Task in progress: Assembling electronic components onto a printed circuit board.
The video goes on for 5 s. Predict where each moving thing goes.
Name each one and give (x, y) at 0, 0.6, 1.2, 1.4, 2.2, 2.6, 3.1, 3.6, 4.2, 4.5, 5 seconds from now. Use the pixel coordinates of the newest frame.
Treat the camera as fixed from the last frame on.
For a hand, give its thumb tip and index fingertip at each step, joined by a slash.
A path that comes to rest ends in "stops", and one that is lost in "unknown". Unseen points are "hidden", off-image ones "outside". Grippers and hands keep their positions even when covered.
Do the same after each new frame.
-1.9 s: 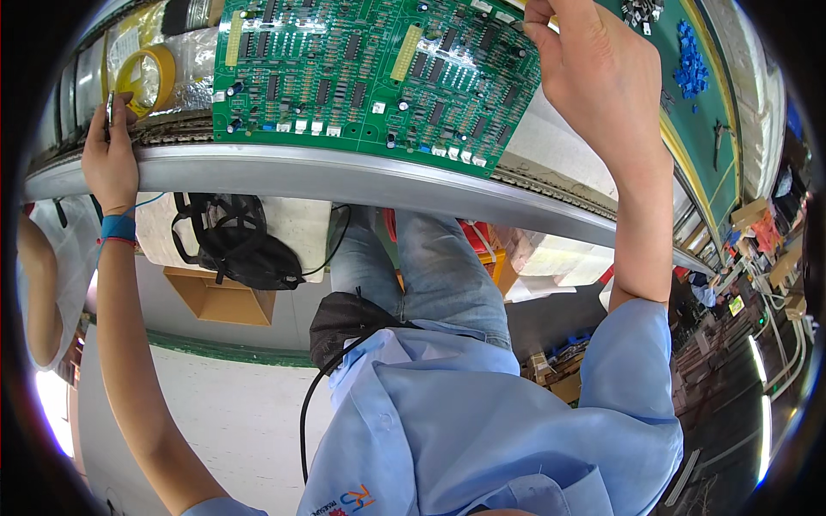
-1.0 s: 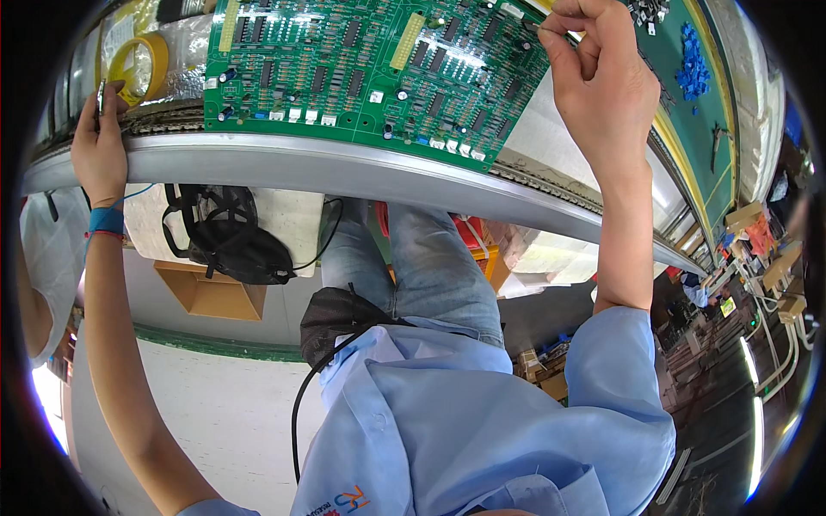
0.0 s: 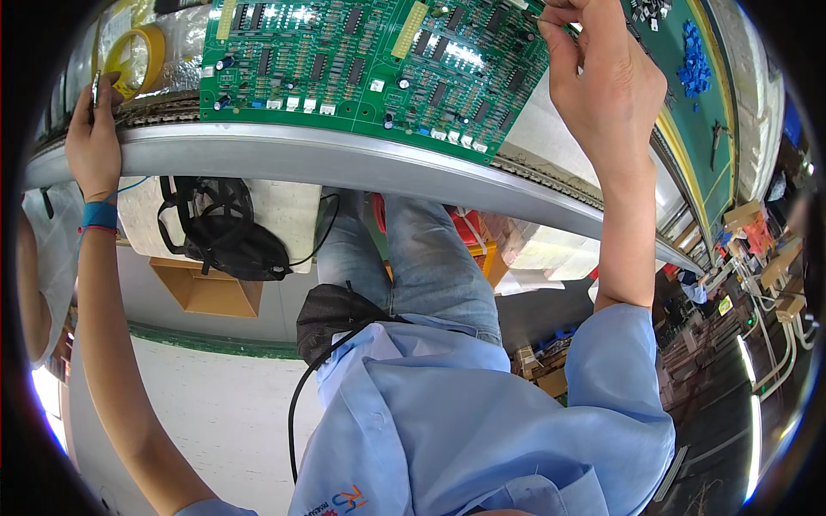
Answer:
metal tweezers: (95, 92) (102, 98) (97, 102) (100, 100) (101, 99) (99, 98) (99, 96) (103, 100) (110, 90) (111, 89) (113, 83)
black transistor with metal tab: (533, 19) (544, 37) (544, 37) (544, 37) hidden hidden hidden hidden hidden hidden hidden
black transistor with metal tab: hidden hidden outside (596, 11) (547, 20) (541, 12) (541, 11) (541, 37) hidden hidden hidden
right hand: (556, 28)/(563, 3) (690, 25)/(701, 15) outside (620, 16)/(611, 2) (559, 23)/(559, 4) (554, 16)/outside (556, 19)/outside outside outside outside outside

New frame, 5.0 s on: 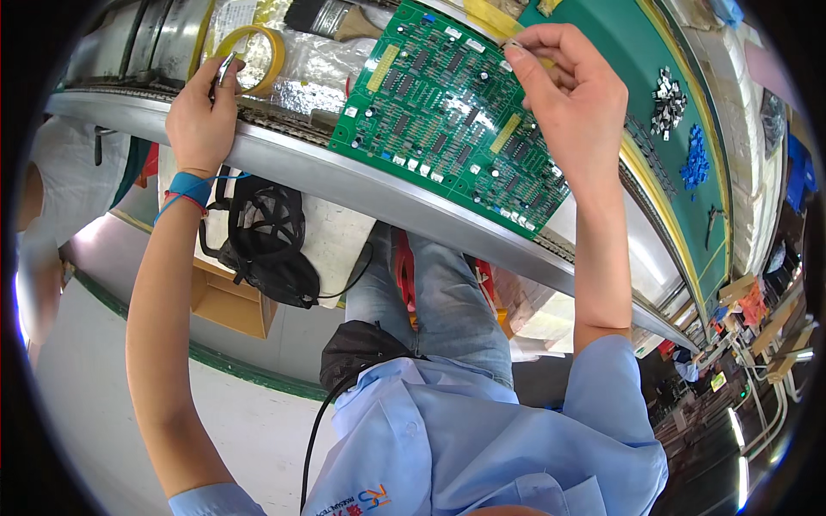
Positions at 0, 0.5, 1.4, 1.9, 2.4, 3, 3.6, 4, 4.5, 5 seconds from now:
green printed circuit board: (480, 123) (480, 123) (480, 123) (480, 123) (480, 123) (480, 123) (480, 123) (480, 123) (473, 125) (540, 164)
metal tweezers: (223, 70) (225, 69) (212, 81) (211, 81) (218, 79) (220, 73) (218, 74) (218, 73) (211, 73) (207, 73)
black transistor with metal tab: (511, 45) (494, 48) hidden hidden (472, 84) stops
black transistor with metal tab: hidden hidden hidden hidden (653, 65) (576, 27) (497, 53) (498, 57) hidden hidden
left hand: (232, 67)/(233, 63) (233, 64)/(233, 59) (222, 76)/(220, 69) (219, 78)/(221, 75) (229, 74)/(229, 69) stops
right hand: (514, 51)/(515, 44) (491, 53)/(502, 54) (690, 94)/(696, 86) (666, 75)/(671, 75) (665, 59)/(663, 46) (591, 39)/(588, 24) (513, 54)/(512, 27) (517, 57)/(510, 31) (326, 140)/(323, 98) (440, 173)/(441, 141)

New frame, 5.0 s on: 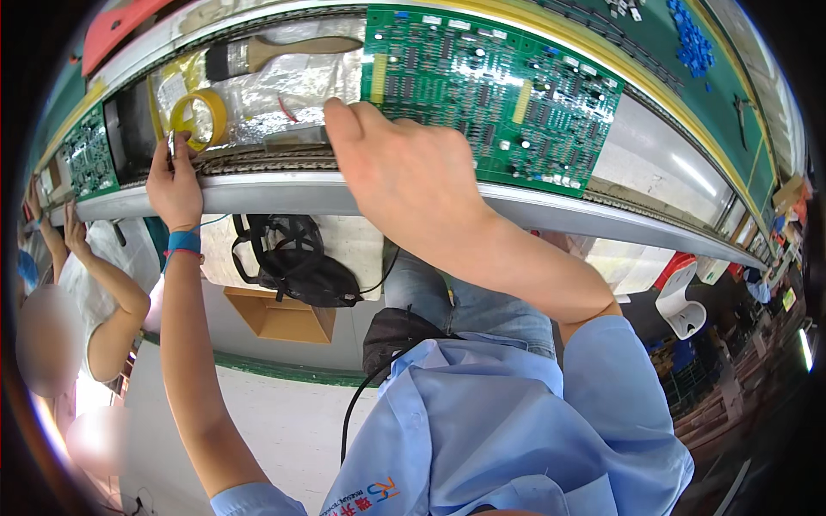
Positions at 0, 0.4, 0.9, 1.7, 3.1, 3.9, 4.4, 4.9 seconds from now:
green printed circuit board: (501, 98) (584, 128) (570, 129) (584, 129) stops
metal tweezers: (172, 146) (163, 151) (162, 146) (157, 159) (149, 167) (147, 163) (151, 160) (153, 165)
black IC chip: hidden hidden hidden hidden (682, 97) (661, 136) (646, 161) (629, 156)
left hand: (179, 139)/(184, 133) (174, 141)/(180, 137) (171, 142)/(176, 139) (166, 150)/(172, 150) (159, 159)/(161, 157) (157, 157)/(162, 152) (161, 153)/(168, 150) (163, 158)/(169, 154)
right hand: (374, 151)/(356, 122) (492, 173)/(475, 125) (488, 226)/(487, 198) (689, 107)/(695, 100) (692, 113)/(691, 100) (688, 104)/(691, 112) (641, 164)/(648, 167) (629, 162)/(634, 170)

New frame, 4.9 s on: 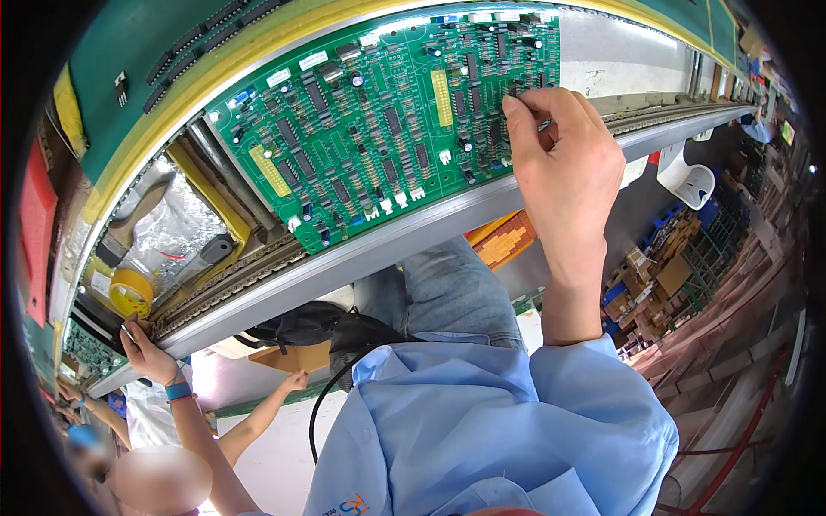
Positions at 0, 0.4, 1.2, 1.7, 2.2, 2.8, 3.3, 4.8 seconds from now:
black IC chip: (512, 95) (513, 96) (592, 88) (597, 92) (596, 93) (597, 92) (599, 87) hidden
left hand: (130, 324)/(132, 314) (128, 332)/(126, 320) (127, 341)/(127, 329) (127, 342)/(129, 330) (128, 343)/(127, 330) (127, 343)/(126, 331) (127, 344)/(125, 332) (130, 336)/(129, 325)
right hand: (515, 105)/(528, 112) (518, 106)/(526, 115) (597, 91)/(605, 100) (603, 94)/(612, 99) (600, 98)/(608, 103) (601, 97)/(609, 102) (607, 91)/(615, 96) outside

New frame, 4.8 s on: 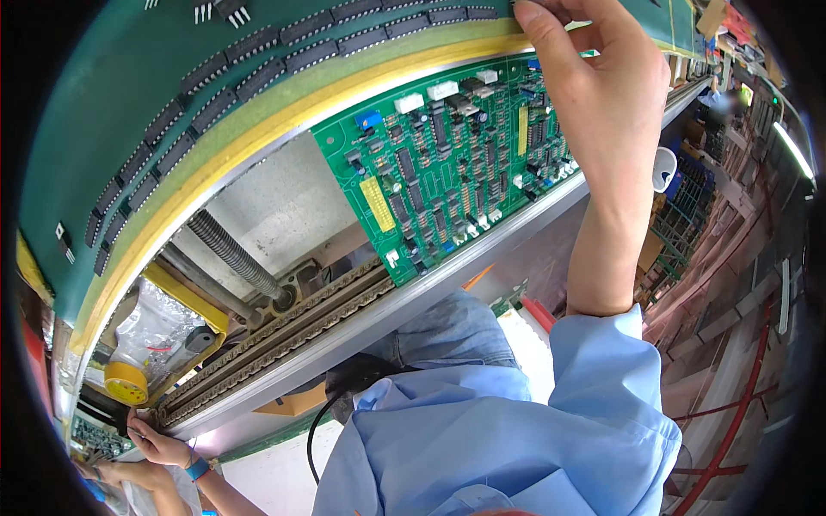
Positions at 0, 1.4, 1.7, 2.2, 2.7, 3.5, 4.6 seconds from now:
black IC chip: (519, 6) (462, 177) (461, 175) (460, 174) (459, 175) (459, 174) (454, 180)
right hand: (533, 5)/(551, 12) (459, 191)/(476, 193) (460, 190)/(474, 193) (459, 188)/(475, 194) (456, 190)/(474, 193) (457, 189)/(474, 195) (453, 192)/(469, 189)

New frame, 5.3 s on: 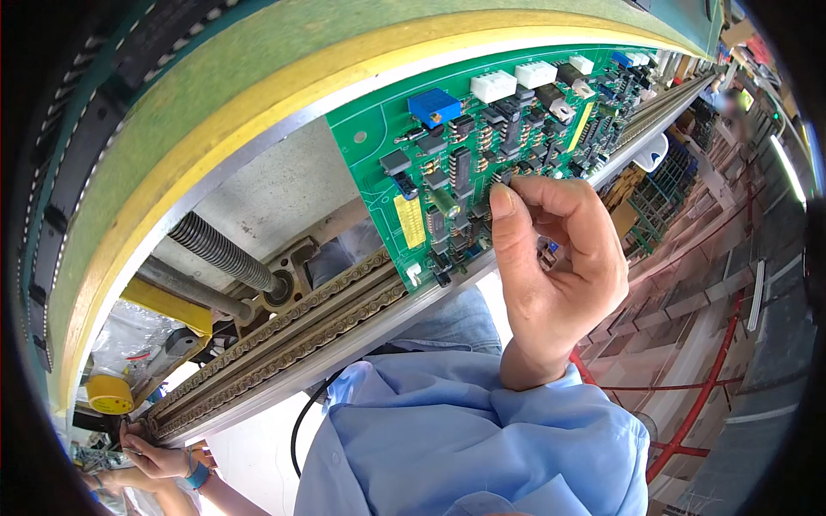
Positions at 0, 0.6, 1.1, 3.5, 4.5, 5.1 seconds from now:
metal tweezers: hidden hidden (125, 444) hidden (118, 432) (109, 426)
left hand: (128, 438)/(122, 424) (124, 439)/(121, 423) (122, 434)/(112, 419) (120, 428)/(112, 415) (114, 422)/(108, 408) (104, 420)/(99, 405)
right hand: (496, 197)/(520, 195) (497, 185)/(516, 193) (533, 175)/(549, 168) (510, 176)/(522, 179) (479, 216)/(501, 184) (470, 204)/(481, 176)

